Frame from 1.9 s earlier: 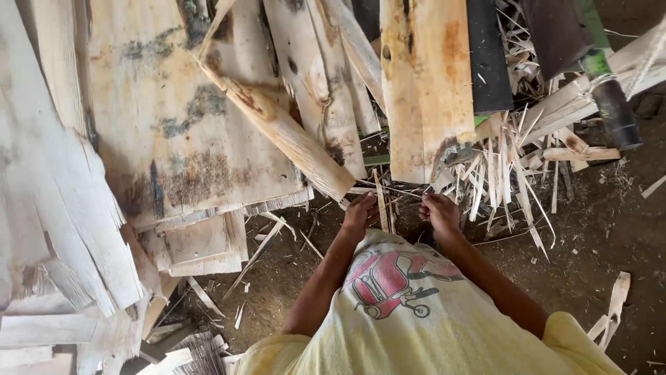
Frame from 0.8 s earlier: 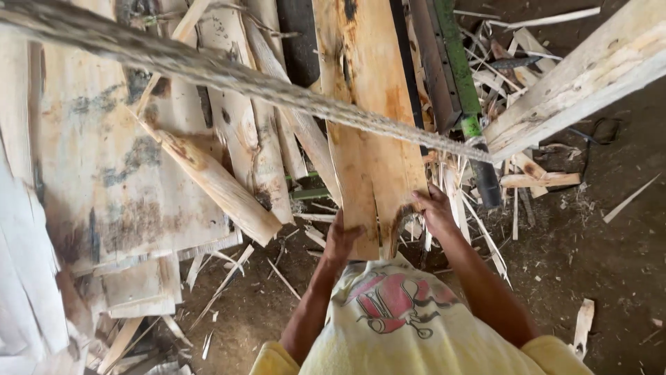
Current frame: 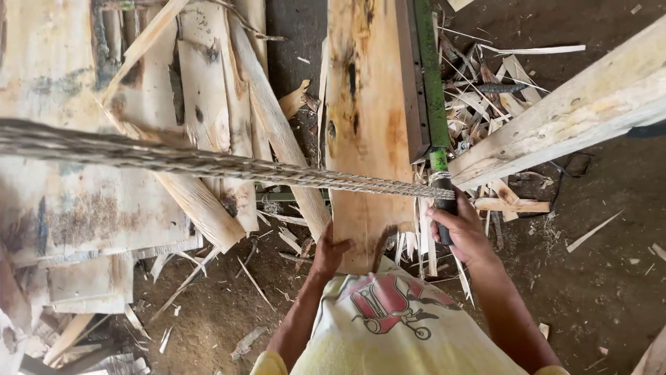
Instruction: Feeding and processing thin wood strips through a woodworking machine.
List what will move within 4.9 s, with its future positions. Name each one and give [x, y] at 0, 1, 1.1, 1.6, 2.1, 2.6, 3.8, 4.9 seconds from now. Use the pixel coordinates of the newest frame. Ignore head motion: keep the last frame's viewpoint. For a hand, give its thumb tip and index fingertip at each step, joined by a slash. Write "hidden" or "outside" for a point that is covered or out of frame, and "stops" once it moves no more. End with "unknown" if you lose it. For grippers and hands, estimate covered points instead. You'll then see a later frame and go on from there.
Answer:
wide knotted wood veneer sheet: [368, 130] [356, 114] [355, 111] [351, 102] [353, 102] [371, 105] [359, 120] [354, 112]
green cutter blade lever with black handle: [433, 104] [426, 94] [425, 91] [436, 90] [427, 88] [449, 97] [423, 106] [402, 110]
left hand: [353, 242]/[343, 215] [349, 231]/[344, 208] [348, 231]/[344, 207] [348, 223]/[339, 211] [361, 239]/[350, 216] [352, 225]/[351, 216] [340, 215]/[341, 208] [354, 184]/[349, 162]
right hand: [429, 212]/[436, 183] [416, 215]/[428, 181] [416, 215]/[431, 178] [420, 213]/[431, 183] [416, 218]/[434, 183] [425, 221]/[443, 186] [413, 224]/[418, 216] [395, 223]/[407, 207]

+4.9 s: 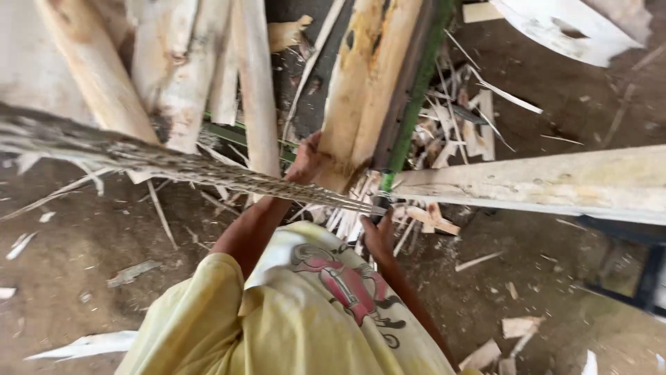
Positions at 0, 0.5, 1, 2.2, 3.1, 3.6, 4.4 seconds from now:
wide knotted wood veneer sheet: [364, 83] [347, 83] [363, 70] [295, 63] stops
green cutter blade lever with black handle: [414, 104] [426, 129] [449, 126] stops
long narrow wood veneer strip: hidden hidden [398, 113] [501, 103] [448, 115] [440, 87] [249, 85]
left hand: [332, 158]/[335, 134] [319, 154]/[303, 117] [338, 143]/[305, 106] [348, 137]/[353, 126] [423, 157]/[439, 116] [416, 127]/[424, 93] [242, 103]/[240, 100]
right hand: [360, 215]/[376, 203] [382, 208]/[393, 193] [369, 169]/[372, 165] [513, 150]/[495, 158] [445, 243]/[451, 218] [459, 196]/[466, 182] [447, 217]/[440, 206]

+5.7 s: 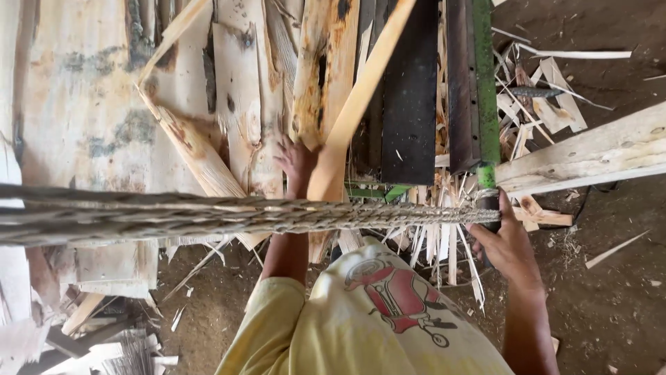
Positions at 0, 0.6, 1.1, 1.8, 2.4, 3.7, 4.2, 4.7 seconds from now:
green cutter blade lever with black handle: [484, 120] [489, 119] [488, 141] [494, 134] [461, 141] [444, 153] [444, 153] [468, 142]
long narrow wood veneer strip: [349, 120] [303, 159] [258, 123] [270, 120] [262, 122] [284, 170] [225, 147] [310, 139]
left hand: [322, 146]/[298, 136] [310, 165]/[300, 137] [267, 136]/[247, 114] [318, 123]/[310, 121] [324, 126]/[318, 123] [316, 193]/[319, 189] [213, 125]/[214, 117] [299, 159]/[293, 165]
right hand: [471, 223]/[490, 193] [475, 221]/[493, 186] [472, 233]/[501, 194] [485, 218]/[492, 189] [450, 231]/[468, 212] [429, 248]/[431, 239] [365, 247]/[366, 239] [469, 217]/[479, 191]

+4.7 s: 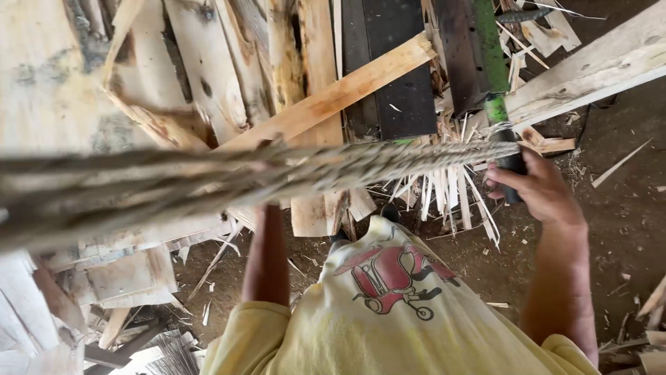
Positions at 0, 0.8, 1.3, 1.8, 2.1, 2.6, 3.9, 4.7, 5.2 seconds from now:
wide knotted wood veneer sheet: [307, 83] [307, 83] [307, 83] [307, 83] [307, 83] [307, 83] [304, 106] [358, 113] [362, 104]
green cutter blade lever with black handle: [492, 83] [529, 39] [471, 77] [499, 78] stops
long narrow wood veneer strip: [302, 117] [271, 72] [262, 87] [283, 131] [278, 157] [44, 361] hidden hidden hidden
left hand: [294, 140]/[288, 147] [318, 75]/[309, 71] [319, 82]/[311, 81] [319, 124]/[307, 116] [332, 170]/[322, 164] outside [300, 215]/[301, 210] [363, 194]/[357, 190] [371, 188]/[354, 182]
right hand: [489, 166]/[493, 138] [504, 134]/[513, 104] [454, 163]/[473, 138] [513, 144]/[491, 141] [439, 174]/[437, 169] [174, 319]/[171, 284] [346, 216]/[351, 195] [397, 188]/[404, 173] [405, 188]/[418, 169]

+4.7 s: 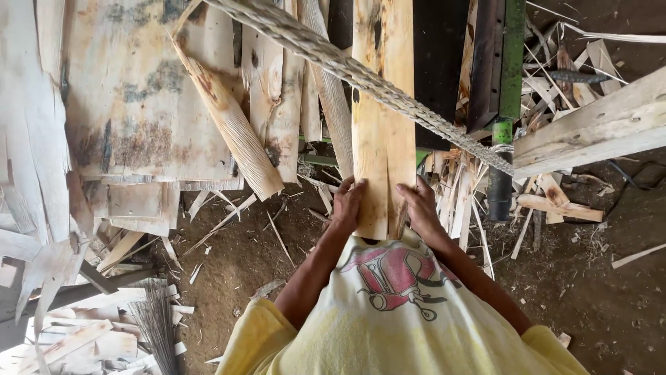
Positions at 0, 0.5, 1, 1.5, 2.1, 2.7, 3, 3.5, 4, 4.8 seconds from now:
wide knotted wood veneer sheet: [384, 115] [390, 107] [411, 103] [405, 111] [417, 118] [432, 120] [427, 112] [428, 114] [435, 107] [441, 112]
green cutter blade lever with black handle: [508, 104] [508, 104] [508, 104] [508, 104] [508, 104] [508, 104] [501, 90] [500, 80] stops
left hand: [363, 180]/[361, 177] [373, 178]/[360, 172] [396, 168]/[393, 158] [388, 176]/[391, 177] [397, 172]/[399, 165] [403, 177]/[403, 172] [401, 179]/[400, 174] [398, 188]/[400, 181] [408, 166]/[410, 162] [407, 166]/[408, 165]
right hand: [398, 186]/[410, 177] [406, 187]/[425, 177] [409, 179]/[413, 166] [392, 198]/[403, 174] [433, 185]/[438, 196] [444, 199]/[445, 197] [510, 177]/[490, 165] [481, 179]/[491, 160] [474, 186]/[483, 157] [478, 186]/[485, 168]

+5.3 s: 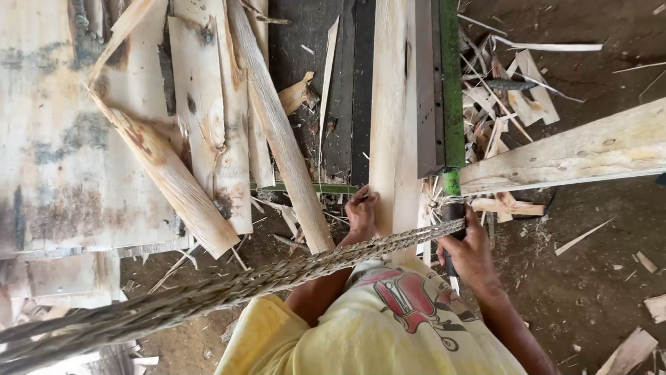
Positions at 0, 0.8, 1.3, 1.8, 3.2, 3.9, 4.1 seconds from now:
wide knotted wood veneer sheet: [395, 125] [379, 131] [389, 136] [387, 139] [393, 138] stops
left hand: [375, 194]/[369, 187] [363, 211]/[359, 202] [364, 214]/[358, 202] [363, 195]/[358, 185] [369, 191]/[364, 182] [376, 183]/[371, 174] [377, 181]/[371, 172]
right hand: [440, 234]/[445, 213] [445, 242]/[448, 210] [446, 237]/[452, 208] [439, 234]/[447, 210] [435, 237]/[446, 203] [433, 240]/[447, 206] [434, 235]/[447, 200]

